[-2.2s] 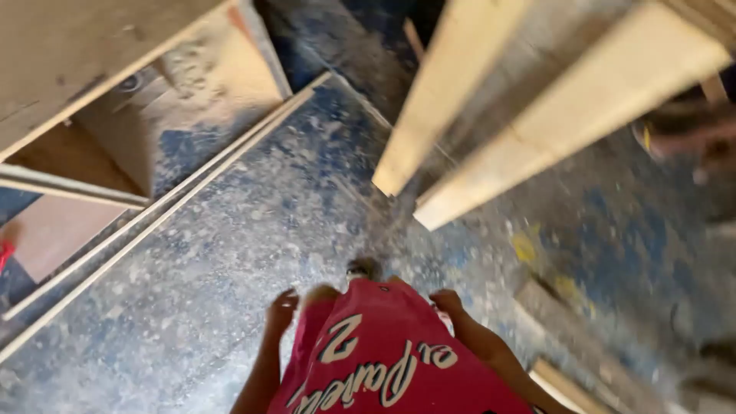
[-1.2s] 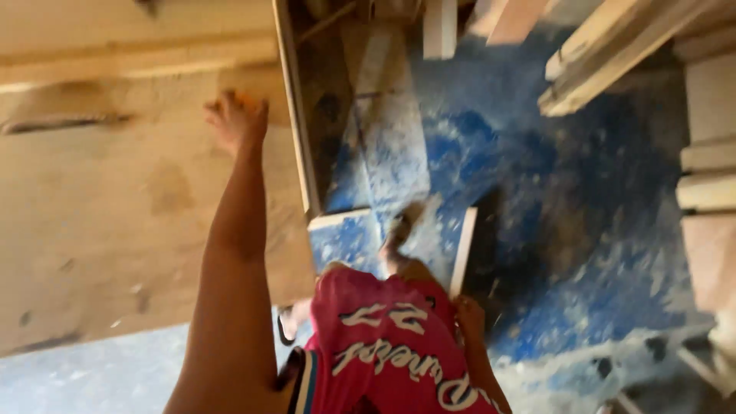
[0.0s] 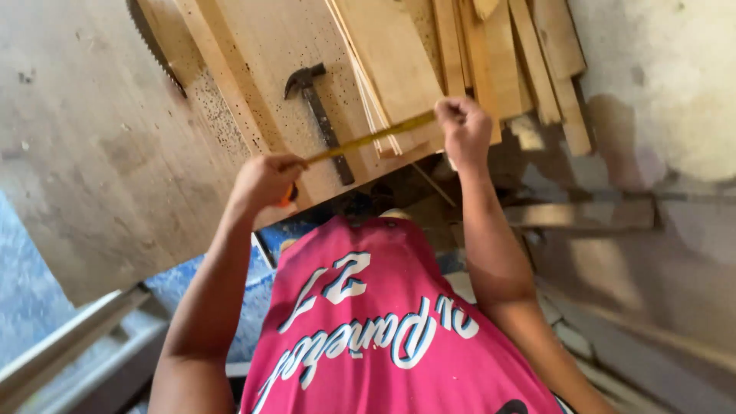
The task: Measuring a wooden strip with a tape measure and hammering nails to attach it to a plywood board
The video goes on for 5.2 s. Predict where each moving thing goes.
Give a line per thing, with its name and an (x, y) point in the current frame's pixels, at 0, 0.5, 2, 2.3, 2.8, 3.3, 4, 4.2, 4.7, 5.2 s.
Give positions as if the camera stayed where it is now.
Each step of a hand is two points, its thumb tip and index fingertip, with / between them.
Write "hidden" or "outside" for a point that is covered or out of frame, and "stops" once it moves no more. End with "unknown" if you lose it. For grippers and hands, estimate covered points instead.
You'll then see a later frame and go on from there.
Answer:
orange tape measure: (286, 193) (302, 171) (317, 194) (203, 226) (155, 238) (114, 250) stops
claw hammer: (320, 115) (320, 115) (320, 115) (320, 115) (322, 117) (304, 122) (228, 157) (245, 169) (238, 133) (240, 137)
long wooden strip with nail holes: (228, 78) (228, 78) (228, 78) (228, 78) (228, 78) (228, 78) (228, 78) (228, 78) (228, 78) (241, 132)
left hand: (305, 171)/(308, 163) (308, 142)/(309, 151) (328, 157)/(326, 146) (195, 190)/(170, 190) (127, 222)/(95, 212) (298, 214)/(269, 218) (289, 210)/(288, 223) (293, 209)/(288, 221) (295, 209)/(288, 219) (275, 183)/(274, 207)
right hand: (437, 108)/(439, 108) (436, 63)/(436, 72) (409, 81)/(409, 83) (328, 179)/(326, 146) (329, 156)/(317, 151) (276, 95)/(289, 96) (153, 147)/(174, 155) (188, 172)/(209, 171) (152, 106)/(168, 114) (156, 109)/(175, 120)

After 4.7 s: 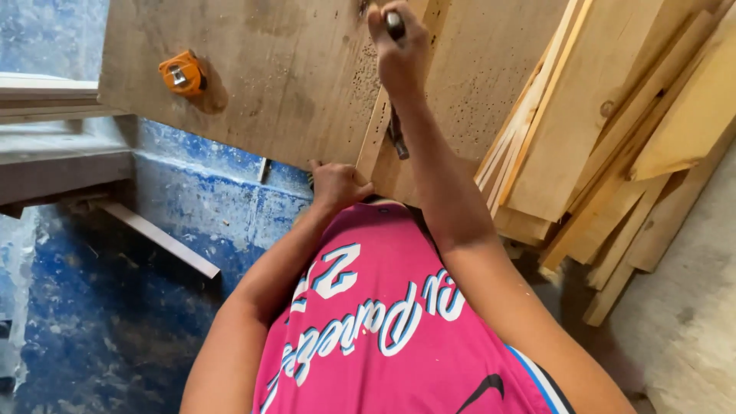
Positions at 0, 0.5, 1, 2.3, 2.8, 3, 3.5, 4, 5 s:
claw hammer: (396, 92) (397, 99) (415, 142) hidden hidden hidden outside (482, 36) (381, 164)
long wooden strip with nail holes: (384, 101) (387, 85) (399, 79) outside outside outside outside (303, 83) (257, 173)
left hand: (370, 183)/(355, 185) (375, 151)/(355, 168) (381, 152)/(365, 167) (379, 166)/(374, 162) (374, 164)/(371, 152) (375, 169)/(374, 162) (353, 182)/(356, 171) (312, 201)/(310, 181) (267, 229)/(277, 229)
right hand: (370, 15)/(372, 33) (373, 23)/(376, 45) (407, 124)/(413, 143) unknown

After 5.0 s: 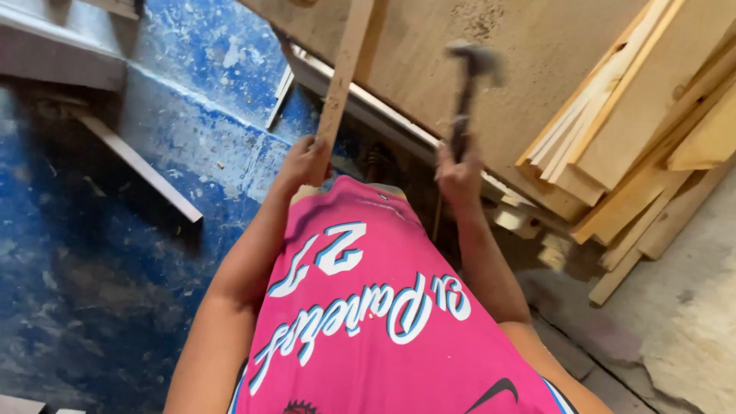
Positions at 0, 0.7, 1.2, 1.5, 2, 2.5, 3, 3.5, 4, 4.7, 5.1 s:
claw hammer: (466, 98) (378, 109) (361, 105) (352, 116) (353, 111) (373, 157) (368, 146) (382, 110) (341, 115) (331, 119) (332, 114)
long wooden strip with nail holes: (344, 75) (329, 85) (328, 83) (328, 85) (326, 90) (300, 112) (282, 162) (282, 165) (282, 173) stops
left hand: (336, 141)/(335, 149) (309, 139)/(316, 157) (311, 141)/(317, 157) (306, 138)/(316, 155) (312, 141)/(314, 159) (258, 203)/(264, 220) (217, 299)/(215, 327) (215, 307)/(219, 317) (218, 308)/(222, 318) (221, 302)/(223, 313) (221, 300)/(221, 313)
right hand: (431, 146)/(455, 133) (360, 160)/(379, 137) (359, 150)/(370, 124) (354, 155)/(362, 137) (348, 155)/(361, 133) (367, 191)/(376, 175) (360, 173)/(366, 148) (366, 159)/(398, 109) (340, 167)/(356, 123) (334, 169)/(344, 130) (336, 162)/(343, 127)

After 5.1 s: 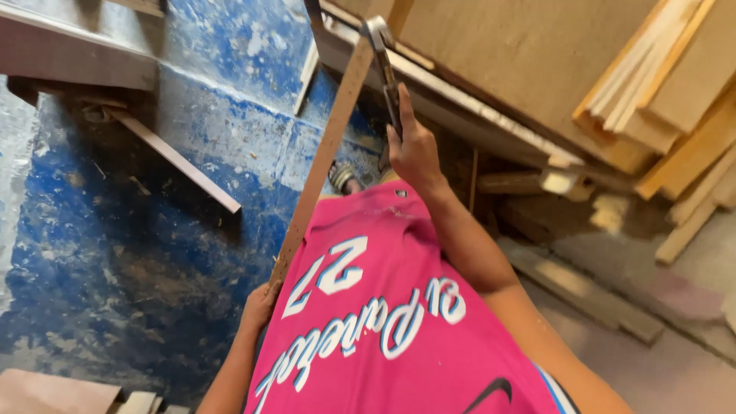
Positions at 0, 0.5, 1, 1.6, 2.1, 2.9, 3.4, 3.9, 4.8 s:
claw hammer: (388, 75) (551, 70) (571, 13) outside outside outside outside outside outside
long wooden strip with nail holes: (325, 152) (314, 140) (383, 14) outside outside outside outside outside outside
left hand: (283, 279)/(283, 293) (263, 298)/(261, 300) (383, 102)/(366, 69) (448, 79)/(427, 60) (488, 90)/(471, 59) (529, 64)/(494, 47) (522, 77)/(514, 6) (492, 7)/outside (466, 4)/outside
right hand: (392, 128)/(401, 87) (613, 163)/(542, 73) outside outside outside outside outside outside outside

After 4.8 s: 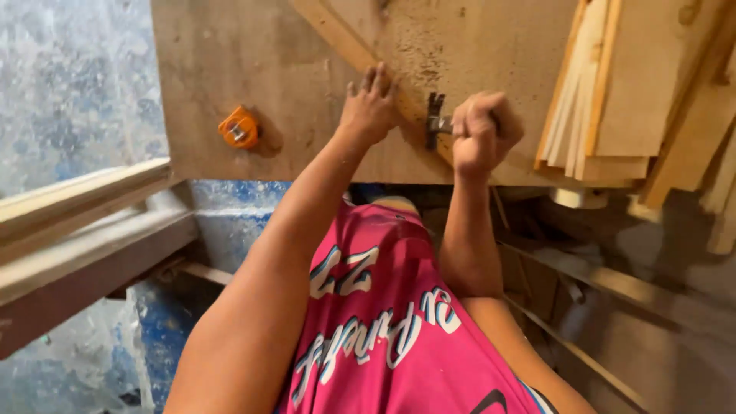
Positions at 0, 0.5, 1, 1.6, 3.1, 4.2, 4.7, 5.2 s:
claw hammer: (454, 123) (533, 201) (516, 192) (486, 56) outside outside outside outside
long wooden strip with nail holes: (368, 75) (376, 66) (376, 66) (376, 66) (339, 35) (327, 26) (319, 27) (335, 38)
left hand: (386, 123)/(396, 77) (445, 164)/(457, 143) (430, 164)/(438, 168) (277, 10)/(279, 6) outside outside outside outside
right hand: (475, 111)/(476, 128) (614, 247)/(594, 244) (547, 173)/(552, 181) (537, 93)/(524, 77) outside (330, 34)/(326, 5) (337, 27)/(339, 14) outside

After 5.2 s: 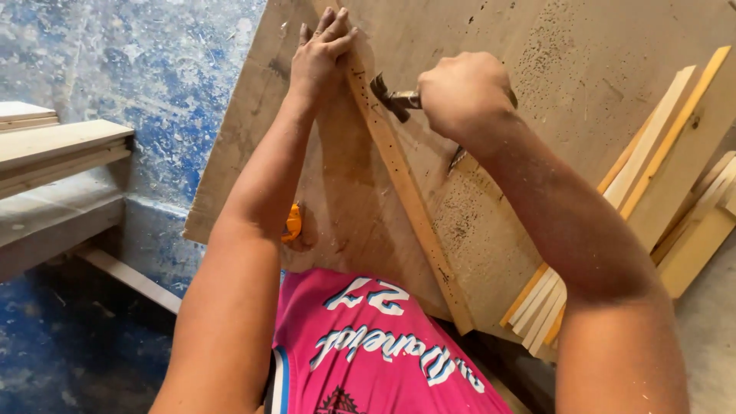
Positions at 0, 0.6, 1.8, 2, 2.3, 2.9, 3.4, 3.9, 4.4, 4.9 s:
claw hammer: (414, 100) (400, 85) (423, 90) (429, 100) (426, 112) (370, 60) (381, 50) (537, 167) (534, 212) (534, 212)
long wooden strip with nail holes: (393, 161) (410, 176) (405, 172) (405, 172) (395, 152) (389, 154) (379, 136) (395, 153) (395, 153) (406, 174)
left hand: (349, 48)/(361, 35) (354, 49)/(368, 35) (367, 63)/(375, 70) unknown
right hand: (451, 112)/(466, 114) (405, 92)/(419, 75) (446, 113)/(439, 83) (454, 130)/(455, 122) (427, 150)/(440, 131) (378, 110)/(387, 75) (382, 115)/(393, 74) (511, 200)/(533, 187) (458, 236)/(481, 220) (423, 262)/(436, 247)

